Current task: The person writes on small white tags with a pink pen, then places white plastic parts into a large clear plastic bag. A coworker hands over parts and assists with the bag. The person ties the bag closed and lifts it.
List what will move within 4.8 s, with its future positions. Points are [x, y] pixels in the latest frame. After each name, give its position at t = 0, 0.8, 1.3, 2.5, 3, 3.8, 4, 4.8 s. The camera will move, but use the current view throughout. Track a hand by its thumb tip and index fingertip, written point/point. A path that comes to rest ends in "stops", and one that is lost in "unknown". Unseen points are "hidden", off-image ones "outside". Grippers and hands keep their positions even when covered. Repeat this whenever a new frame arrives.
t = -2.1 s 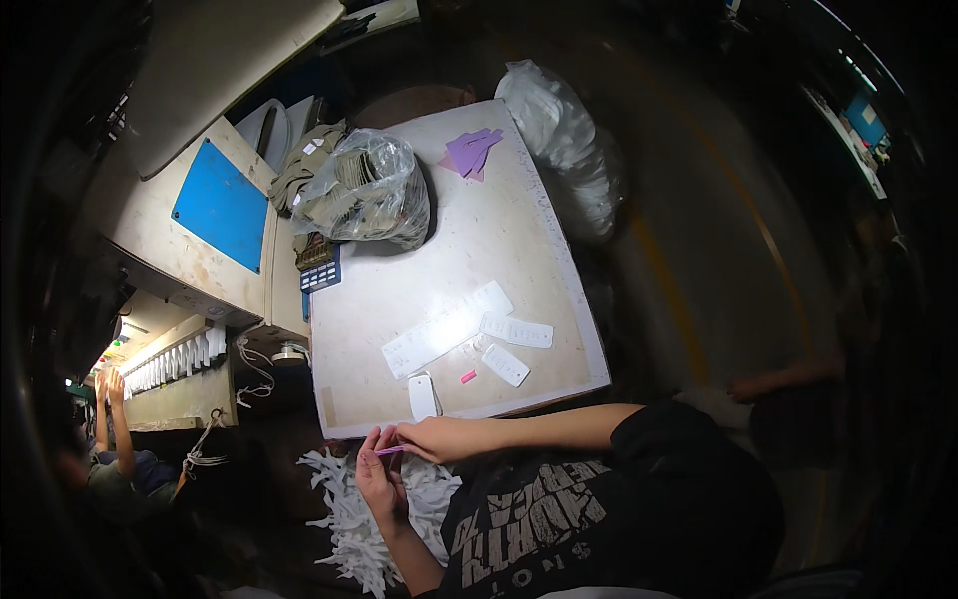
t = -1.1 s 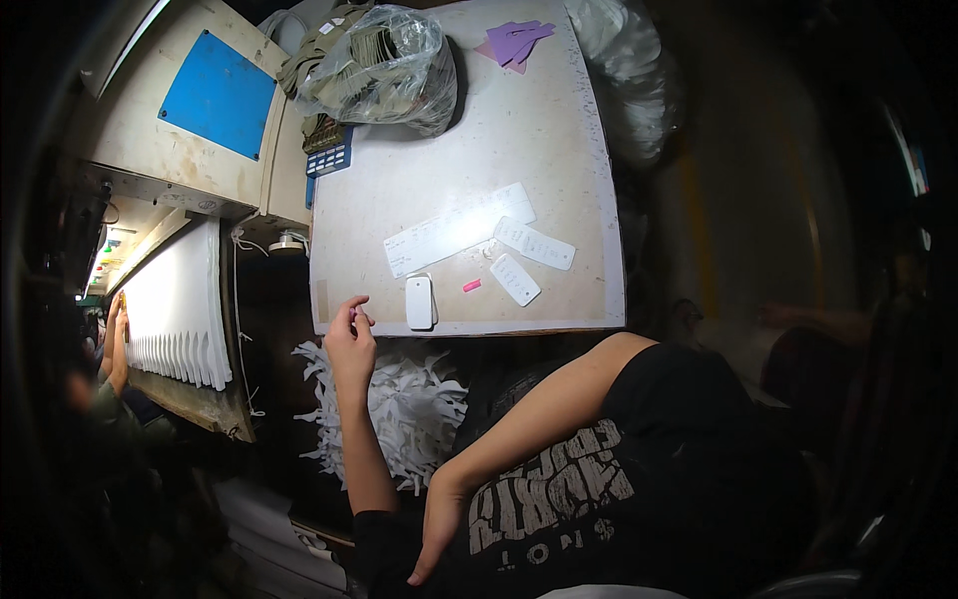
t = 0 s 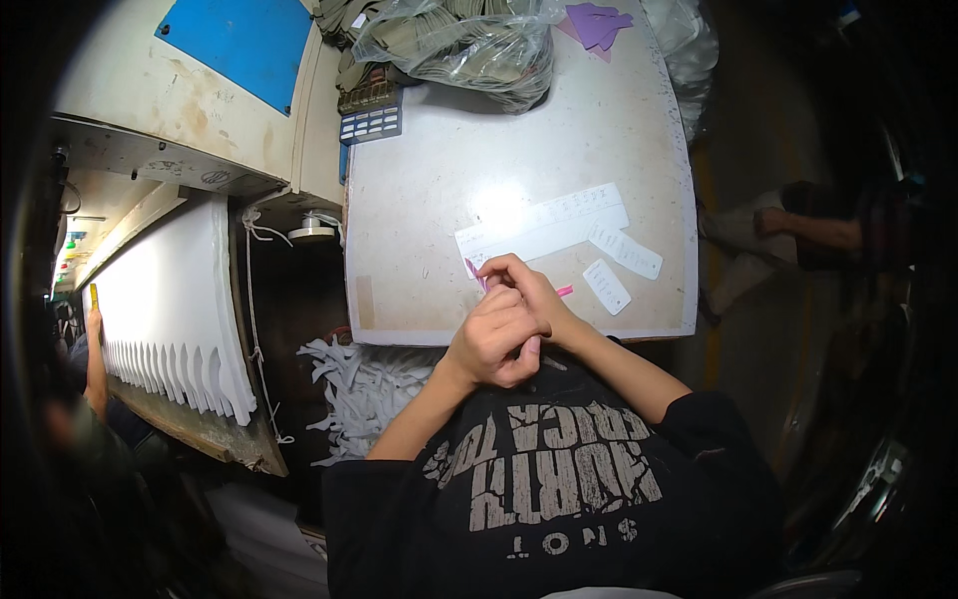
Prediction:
pink pen: [476, 274] [575, 240] [576, 244] [617, 230] [608, 218] [596, 224] [595, 222] [648, 259]
long white paper strip: [542, 226] [542, 226] [542, 226] [498, 212] [84, 457] [151, 453] [142, 453] hidden
white written tag: [626, 250] [626, 250] [626, 250] [626, 250] [626, 250] [626, 250] [626, 250] [607, 236]
left hand: [529, 338]/[540, 328] [473, 294]/[463, 255] [476, 293]/[466, 254] [431, 235]/[427, 214] [161, 509]/[166, 511] [169, 459]/[164, 454] [178, 470]/[172, 467] [489, 302]/[460, 277]
right hand: [489, 306]/[484, 273] [558, 210]/[558, 228] [559, 212]/[556, 229] [615, 203]/[597, 216] [596, 191]/[577, 210] [580, 199]/[564, 217] [577, 199]/[562, 218] [615, 233]/[605, 231]

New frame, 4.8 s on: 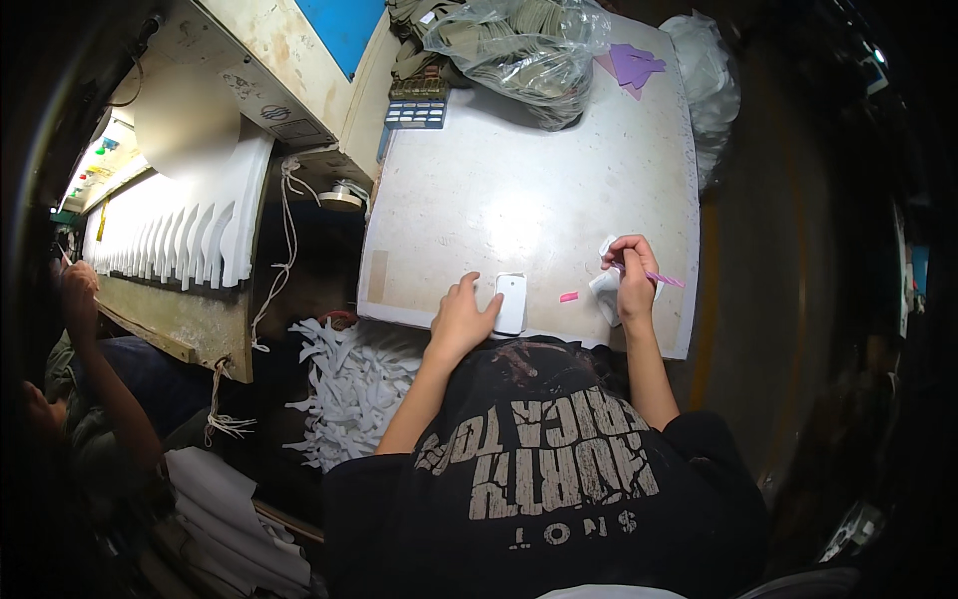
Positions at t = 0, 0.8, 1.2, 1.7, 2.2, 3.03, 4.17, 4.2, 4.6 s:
pink pen: [651, 276] [630, 297] [622, 291] [607, 282] [578, 256] [613, 269] [606, 281] [606, 280] [610, 260]
pink pen cap: [569, 297] [569, 294] [574, 286] [576, 286] [582, 296] [592, 311] hidden hidden hidden
stack of blank white tags: [510, 302] [510, 302] [510, 302] [517, 285] [501, 293] [477, 305] [471, 290] stops
left hand: [495, 300]/[471, 273] [571, 298]/[567, 286] [572, 290]/[572, 280] [530, 292]/[504, 260] [512, 293]/[503, 261] [478, 299]/[466, 281] [482, 287]/[468, 273] stops
right hand: [623, 248]/[613, 245] [622, 270]/[597, 292] [615, 262]/[589, 282] [591, 258]/[574, 268] [561, 256]/[555, 281] [590, 256]/[597, 297] [577, 295]/[593, 322] [578, 296]/[594, 323] [545, 297]/[561, 311]

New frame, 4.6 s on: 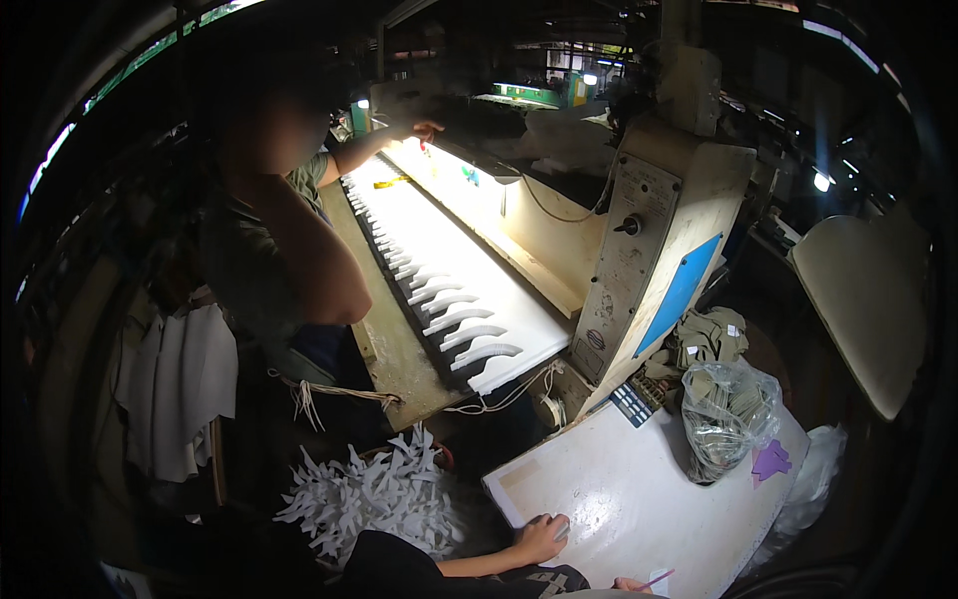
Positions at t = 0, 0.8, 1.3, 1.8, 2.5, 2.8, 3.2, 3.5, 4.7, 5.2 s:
pink pen: [656, 580] [612, 581] [586, 581] outside outside [636, 593] [678, 579] [677, 593] [659, 589] [662, 583]
stack of blank white tags: [561, 532] [563, 530] [559, 533] [528, 532] [566, 576] [565, 565] [437, 435] [419, 365] [528, 500] [514, 487]
white written tag: [637, 596] [637, 596] [637, 596] [637, 596] outside [613, 577] [458, 368] [445, 315] [452, 320] [452, 320]
left hand: [565, 538]/[566, 520] [567, 538]/[570, 519] [561, 540]/[565, 524] [545, 524]/[547, 513] [578, 581]/[579, 579] [583, 567]/[578, 568] [436, 390]/[437, 392] [437, 329]/[435, 336] [531, 505]/[535, 489] [517, 491]/[517, 472]
right hand: [599, 573]/[595, 589] [585, 570]/[587, 572] outside/[582, 585] outside outside outside/[640, 580] [665, 585]/[677, 579] [665, 598]/[677, 594] outside/[663, 596] outside/[665, 588]

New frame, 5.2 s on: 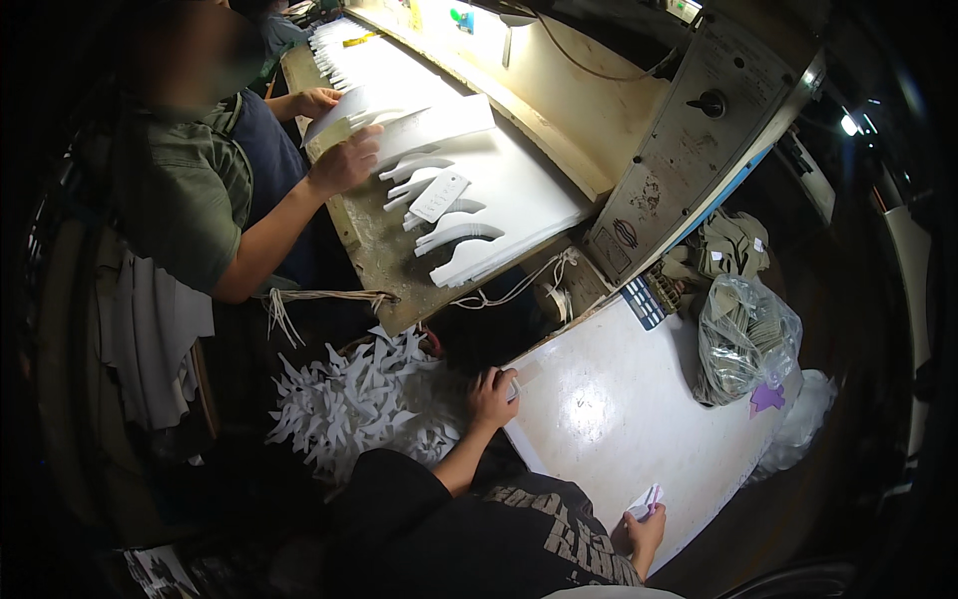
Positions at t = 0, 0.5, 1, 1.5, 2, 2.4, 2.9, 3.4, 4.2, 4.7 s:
pink pen: [653, 502] [654, 501] [655, 500] [660, 498] [661, 497] [659, 497] [661, 500] [662, 541] [578, 571] [530, 598]
stack of blank white tags: [512, 389] [512, 389] [511, 391] [511, 390] hidden hidden hidden [481, 478] [489, 583] [406, 597]
white written tag: [645, 502] [645, 502] [647, 499] [650, 497] [651, 497] [649, 495] [639, 510] [642, 539] outside outside
left hand: [515, 392]/[516, 373] [513, 393]/[515, 374] [512, 393]/[513, 374] [513, 393]/[514, 374] [510, 384]/[510, 367] [510, 403]/[522, 393] [484, 396]/[485, 377] [491, 480]/[493, 469] [507, 585]/[506, 576] [417, 594]/[415, 590]
right hand: [626, 516]/[655, 507] [626, 519]/[659, 502] [628, 516]/[670, 496] [633, 512]/[671, 491] [634, 513]/[669, 495] [632, 513]/[668, 494] [637, 508]/[660, 504] [648, 532]/[653, 534] [555, 584]/[557, 578] outside

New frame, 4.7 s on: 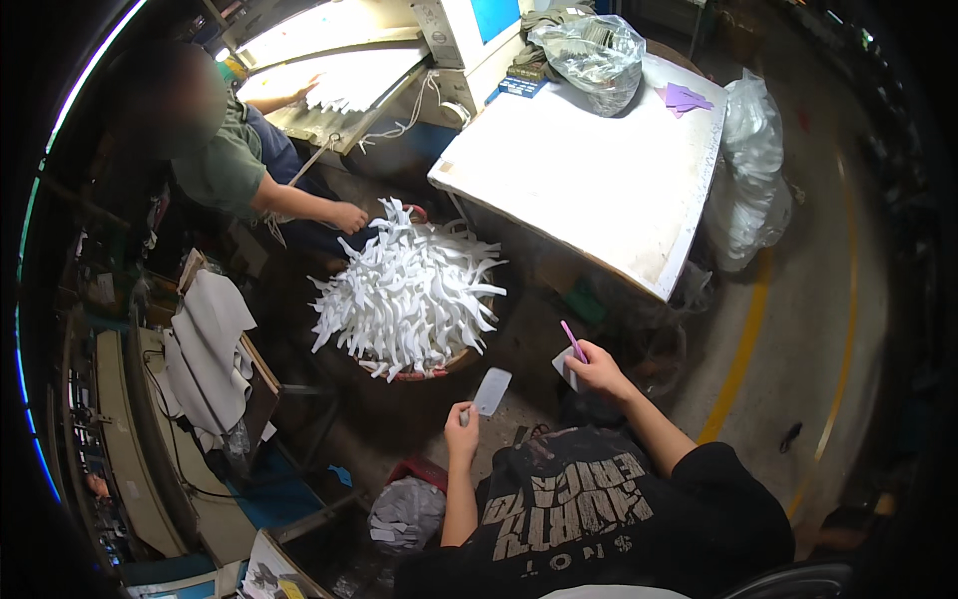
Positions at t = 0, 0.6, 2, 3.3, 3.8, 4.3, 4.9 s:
pink pen: [575, 344] [711, 457] [802, 402] [808, 233] [816, 258] [815, 186] [815, 158]
stack of blank white tags: [464, 416] hidden hidden [785, 166] [731, 151] [677, 141] [688, 131]
white written tag: [567, 364] [691, 478] [791, 400] [796, 230] [806, 248] [802, 175] [801, 151]
white written tag: [491, 391] [490, 482] [930, 253] [730, 140] [656, 135] [662, 149] [670, 141]
left hand: [472, 406]/[471, 406] [478, 492]/[474, 491] [920, 242]/[920, 251] [741, 158]/[734, 160] [657, 143]/[648, 145] [660, 155]/[652, 156] [666, 145]/[659, 142]
right hand: [566, 359]/[569, 358] [703, 470]/[703, 473] [798, 406]/[793, 404] [804, 229]/[800, 230] [811, 249]/[807, 248] [812, 180]/[810, 181] [811, 153]/[808, 155]

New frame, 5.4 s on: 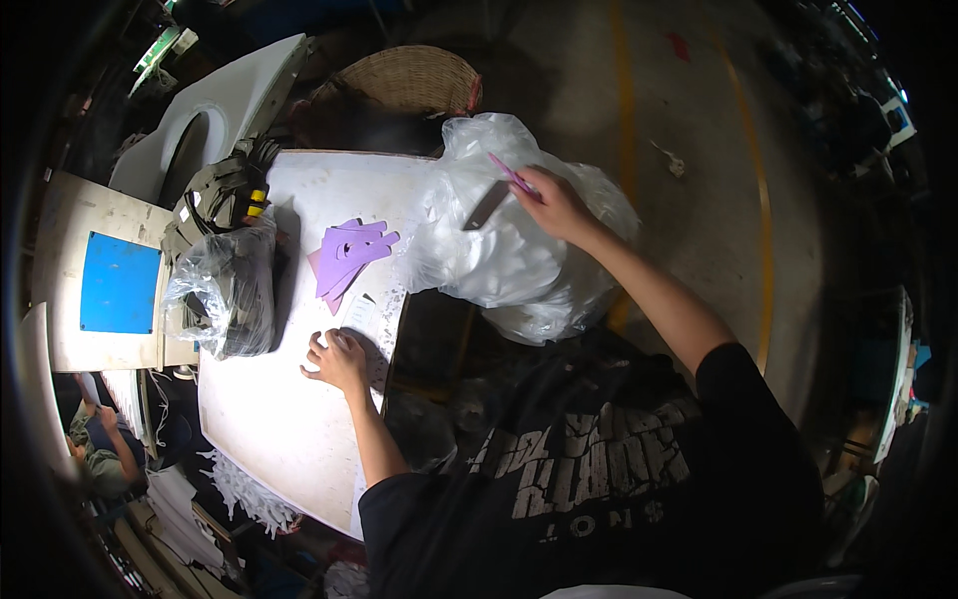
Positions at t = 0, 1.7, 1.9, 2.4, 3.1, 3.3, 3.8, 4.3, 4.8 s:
pink pen: [516, 178] [518, 200] [538, 185] [575, 159] [604, 155] [623, 127] [684, 82] [593, 190] [622, 126]
white written tag: [486, 205] [537, 228] hidden hidden hidden hidden hidden hidden hidden
white written tag: [361, 316] [633, 232] [621, 169] [523, 213] [379, 285] [380, 285] [395, 268] stops
large plastic bag of white parts: [482, 213] [539, 196] [536, 201] [531, 208] [521, 213] [527, 208] [576, 187] [567, 192] [574, 203]
left hand: [343, 339]/[337, 335] [580, 244]/[566, 250] [567, 207]/[561, 206] [511, 250]/[514, 241] [383, 301]/[388, 302] [399, 289]/[380, 312] [487, 152]/[494, 159] [612, 197]/[595, 199] [552, 192]/[525, 179]
right hand: [516, 189]/[519, 185] [548, 204]/[545, 203] [560, 257]/[551, 256] [596, 173]/[594, 170] [608, 170]/[614, 163] [619, 143]/[633, 152] [665, 84]/[663, 95] [605, 195]/[602, 184] [627, 158]/[622, 143]

